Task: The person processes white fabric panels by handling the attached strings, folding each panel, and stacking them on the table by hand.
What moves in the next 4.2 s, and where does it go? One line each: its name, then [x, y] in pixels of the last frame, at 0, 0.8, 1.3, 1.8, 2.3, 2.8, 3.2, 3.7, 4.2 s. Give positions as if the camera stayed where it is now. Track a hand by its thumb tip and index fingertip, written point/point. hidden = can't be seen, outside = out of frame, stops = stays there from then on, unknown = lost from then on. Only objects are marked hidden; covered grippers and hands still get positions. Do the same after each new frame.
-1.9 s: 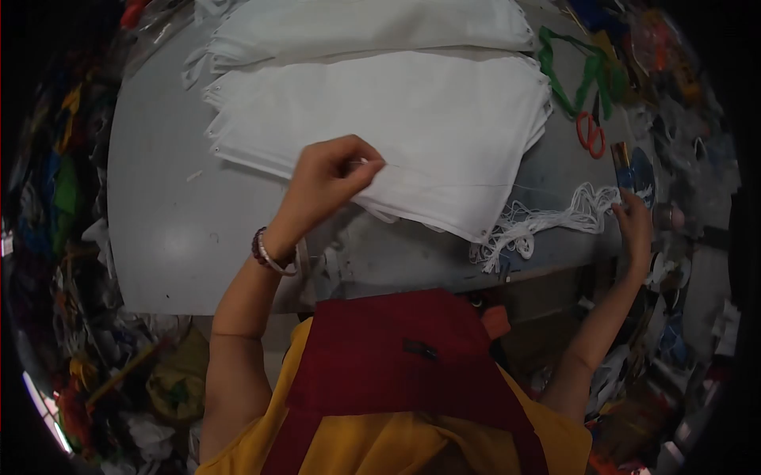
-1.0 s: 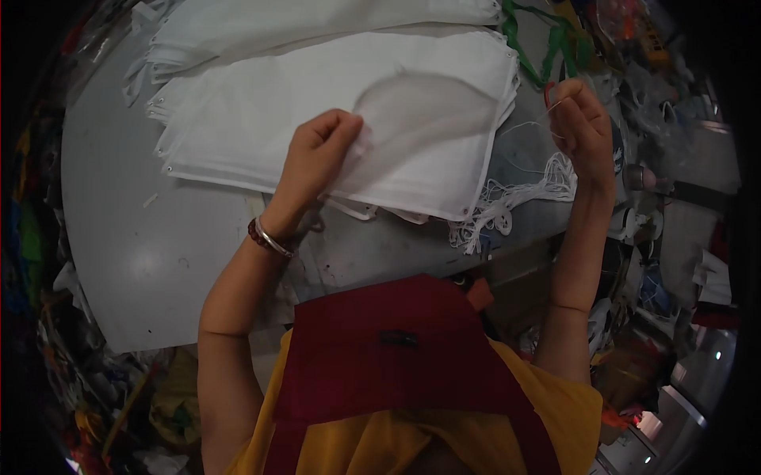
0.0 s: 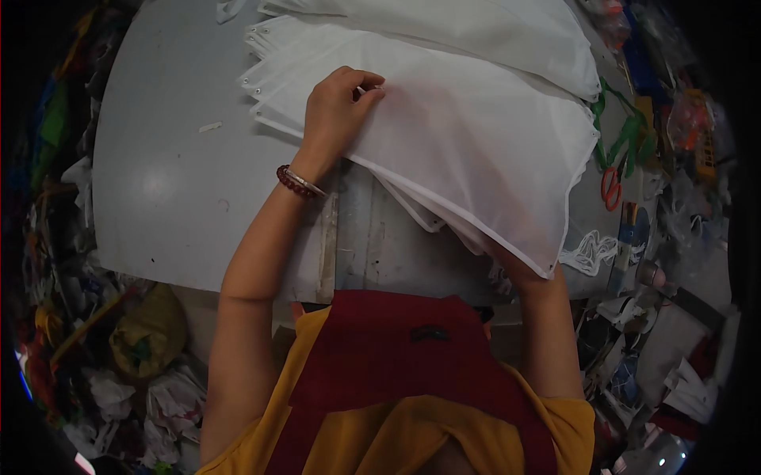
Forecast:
white fabric panel: [446, 137] [431, 139] [436, 133] [470, 146] [458, 140] [459, 138] [452, 134] [444, 129] [459, 132]
left hand: [379, 94]/[379, 83] [379, 93]/[374, 91] [128, 153]/[130, 169] [566, 99]/[565, 85] [553, 129]/[552, 120] [552, 129]/[551, 120] [550, 129]/[547, 129] [519, 130]/[515, 126] [382, 203]/[379, 131]
right hand: [495, 215]/[489, 190] [494, 216]/[491, 202] [552, 150]/[548, 141] [579, 152]/[581, 140] [560, 134]/[558, 124] [582, 131]/[562, 125] [561, 136]/[551, 132] [561, 138]/[552, 129] [552, 184]/[533, 181]

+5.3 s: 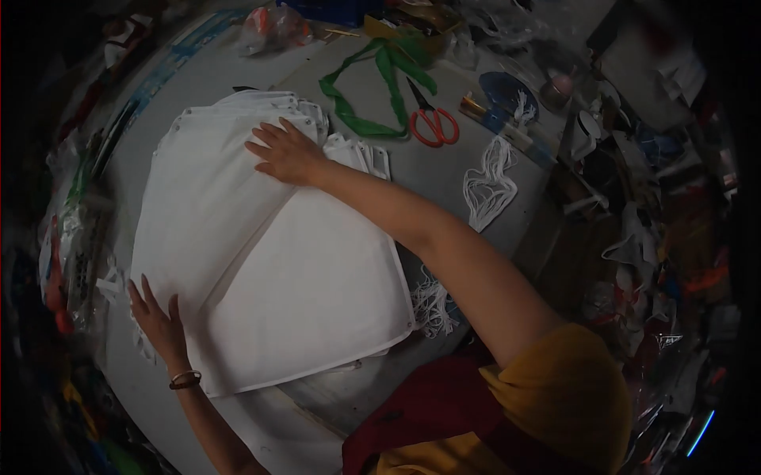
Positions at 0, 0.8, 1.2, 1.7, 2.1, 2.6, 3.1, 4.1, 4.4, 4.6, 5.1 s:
white fabric panel: [312, 291] [312, 291] [312, 291] [312, 291] [312, 291] [312, 291] [312, 291] [302, 275] [301, 279] [302, 278] [295, 270]
thin white string: hidden hidden [512, 156] [452, 235] [326, 375] [376, 244] [381, 243] [390, 242] stops
left hand: [168, 295]/[142, 276] [207, 340]/[187, 334] [207, 342]/[191, 336] [219, 350]/[199, 341] [326, 416]/[353, 405] [265, 385]/[270, 383] [341, 341]/[335, 338] [361, 349]/[353, 332] [362, 344]/[355, 329] [364, 340]/[355, 324] [354, 337]/[349, 331]
right hand: [259, 170]/[249, 146] [447, 210]/[443, 202] [515, 152]/[516, 155] [397, 265]/[401, 267] [324, 358]/[326, 351] [488, 151]/[487, 153] [351, 356]/[344, 350] [407, 234]/[408, 232] stops

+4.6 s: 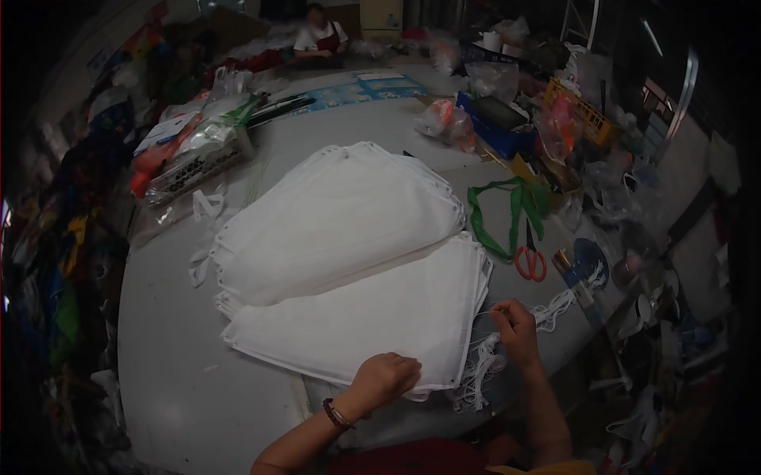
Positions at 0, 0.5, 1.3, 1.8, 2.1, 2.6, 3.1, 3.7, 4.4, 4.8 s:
white fabric panel: [375, 321] [375, 312] [358, 315] [360, 307] [360, 306] [374, 316] [379, 327] [383, 327] [379, 322] [376, 321]
left hand: [415, 381]/[418, 364] [414, 371]/[413, 365] [379, 315]/[378, 315] [405, 340]/[402, 333] [412, 343]/[409, 336] [423, 366]/[419, 359] [297, 297]/[297, 293] [301, 320]/[299, 312] [299, 317]/[299, 314] [289, 312]/[288, 310]
right hand: [495, 312]/[496, 312] [494, 312]/[494, 314] [435, 347]/[435, 348] [368, 333]/[363, 325] [401, 346]/[394, 338] [416, 361]/[411, 350] [420, 360]/[410, 345] [410, 367]/[401, 355] [411, 370]/[403, 356] [413, 361]/[400, 348]

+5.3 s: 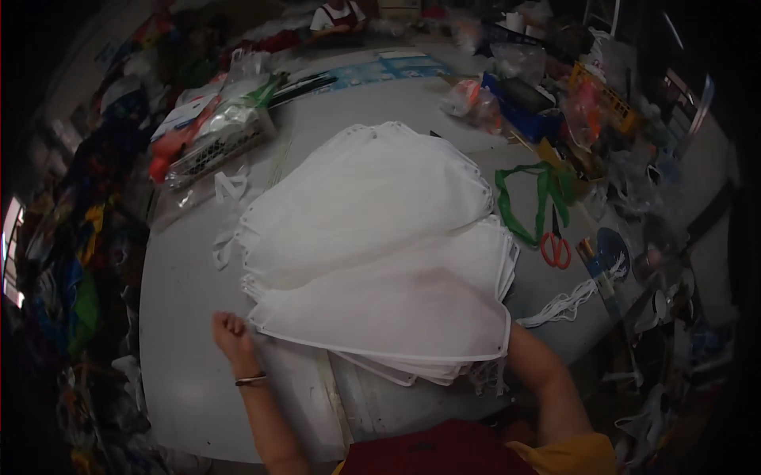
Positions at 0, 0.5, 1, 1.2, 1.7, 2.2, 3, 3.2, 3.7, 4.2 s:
white fabric panel: [398, 309] [406, 304] [402, 309] [402, 310] [402, 312] [411, 308] [362, 219] [369, 214] [370, 215] [370, 224]
left hand: [218, 314]/[221, 324] [380, 247]/[387, 242] [461, 253]/[460, 250] [464, 246]/[463, 243] [467, 251]/[466, 250] [428, 347]/[429, 343] [261, 257]/[259, 252] [262, 230]/[254, 214] [307, 238]/[298, 220] [270, 286]/[265, 278]
right hand: [470, 296]/[460, 280] [479, 260]/[473, 251] [475, 247]/[474, 238] [478, 241]/[473, 236] [478, 251]/[474, 243] [498, 238]/[490, 244] [450, 144]/[427, 152] [424, 183]/[428, 167] [432, 212]/[438, 191] [570, 312]/[571, 312]

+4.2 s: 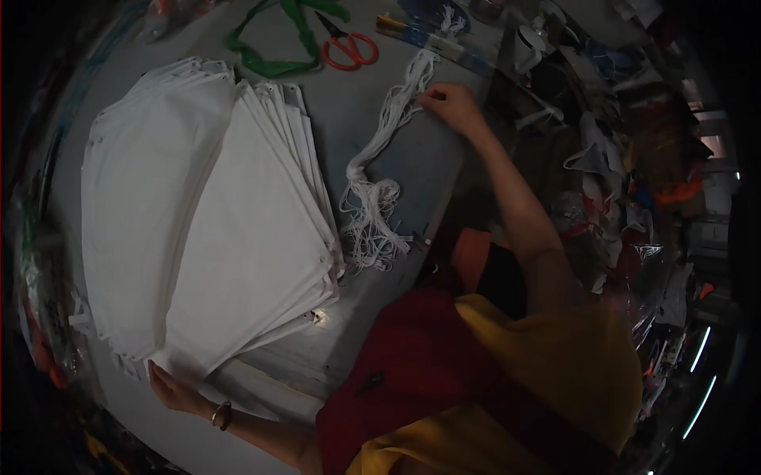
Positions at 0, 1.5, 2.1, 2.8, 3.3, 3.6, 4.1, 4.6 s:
white fabric panel: [149, 208] [149, 208] [149, 208] [149, 208] [149, 208] [149, 208] [143, 205] [134, 196]
thin white string: [411, 109] [286, 193] [308, 160] [308, 166] [336, 161] [257, 240] hidden hidden
left hand: [154, 368]/[148, 364] [218, 336]/[220, 339] [233, 300]/[224, 292] [229, 287]/[234, 283] [231, 284]/[230, 292] [260, 247]/[257, 253] [189, 185]/[188, 173] [168, 184]/[175, 159]
right hand: [419, 101]/[422, 100] [399, 32]/[400, 38] [362, 77]/[364, 76] [409, 44]/[413, 48] [445, 24]/[447, 12] [271, 243]/[262, 241] [288, 186]/[292, 179] [281, 231]/[286, 227]

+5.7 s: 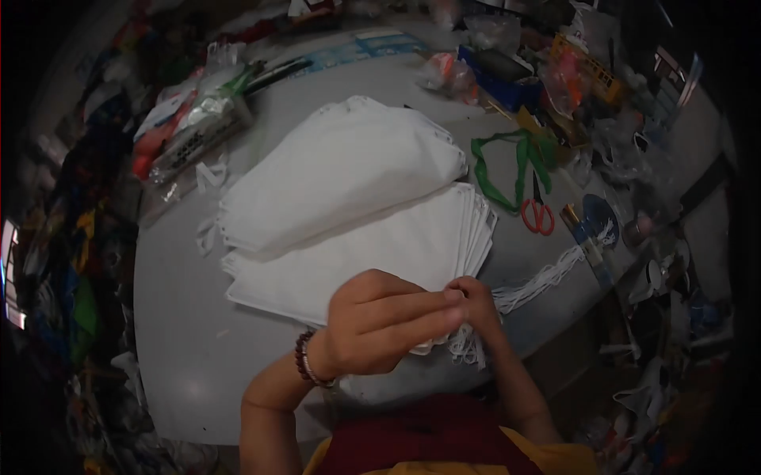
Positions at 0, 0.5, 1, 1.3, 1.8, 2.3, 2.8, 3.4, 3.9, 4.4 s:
white fabric panel: [363, 261] [381, 271] [375, 268] [334, 273] [348, 276] [343, 279] [342, 281] [363, 271] [378, 273] [374, 275]
thin white string: hidden [529, 226] [500, 222] hidden hidden hidden hidden hidden hidden hidden
left hand: [424, 313]/[457, 307] [423, 332]/[426, 319] [410, 312]/[409, 311] [377, 254]/[379, 260] [293, 246]/[293, 244] [289, 267]/[289, 260] [289, 263]/[289, 261] [164, 332]/[170, 342] [405, 201]/[405, 199] [422, 215]/[417, 212]
right hand: [446, 292]/[448, 290] [550, 227]/[549, 226] [520, 223]/[524, 220] [442, 264]/[442, 260] [387, 302]/[383, 290] [375, 310]/[372, 294] [375, 310]/[374, 296] [411, 225]/[408, 219] [445, 215]/[443, 209] [440, 213]/[437, 211]

